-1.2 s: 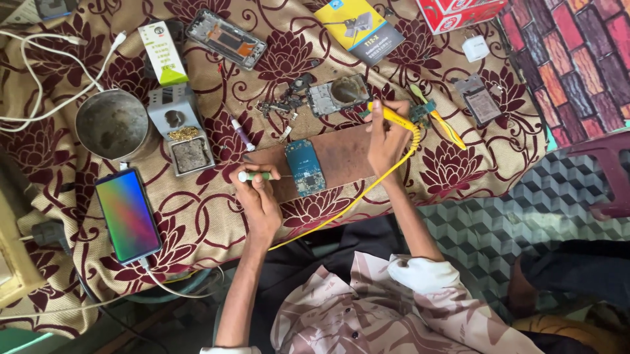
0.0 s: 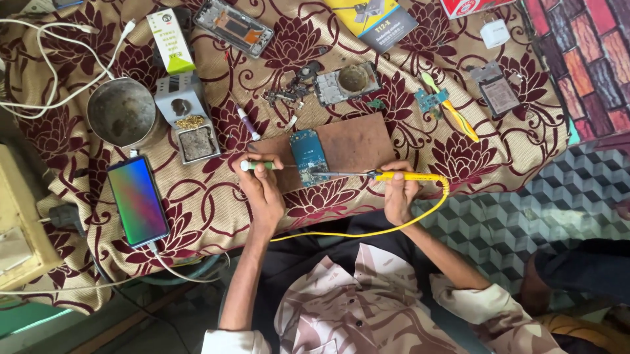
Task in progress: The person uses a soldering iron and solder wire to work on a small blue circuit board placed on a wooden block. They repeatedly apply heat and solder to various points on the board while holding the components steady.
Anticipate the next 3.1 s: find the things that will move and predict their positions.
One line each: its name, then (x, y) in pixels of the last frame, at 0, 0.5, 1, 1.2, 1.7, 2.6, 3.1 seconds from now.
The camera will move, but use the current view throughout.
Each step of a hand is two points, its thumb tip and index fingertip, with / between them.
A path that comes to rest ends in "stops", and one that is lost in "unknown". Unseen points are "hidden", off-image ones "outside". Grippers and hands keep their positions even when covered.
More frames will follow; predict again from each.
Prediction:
yellow soldering iron: (388, 176) (389, 177) (389, 177) (389, 178) (382, 203) (390, 182) (385, 186)
small green screwdriver with white cap: (261, 165) (261, 165) (264, 164) (264, 163) (269, 162) (275, 160) (275, 161)
left hand: (258, 164)/(261, 159) (258, 163)/(261, 158) (260, 162)/(262, 156) (262, 162)/(263, 156) (267, 160)/(269, 154) (272, 158)/(275, 152) (272, 157)/(273, 152)
right hand: (400, 174)/(388, 168) (398, 175)/(388, 171) (397, 174)/(388, 170) (395, 174)/(388, 171) (376, 196)/(385, 194) (393, 174)/(389, 175) (384, 178)/(385, 179)

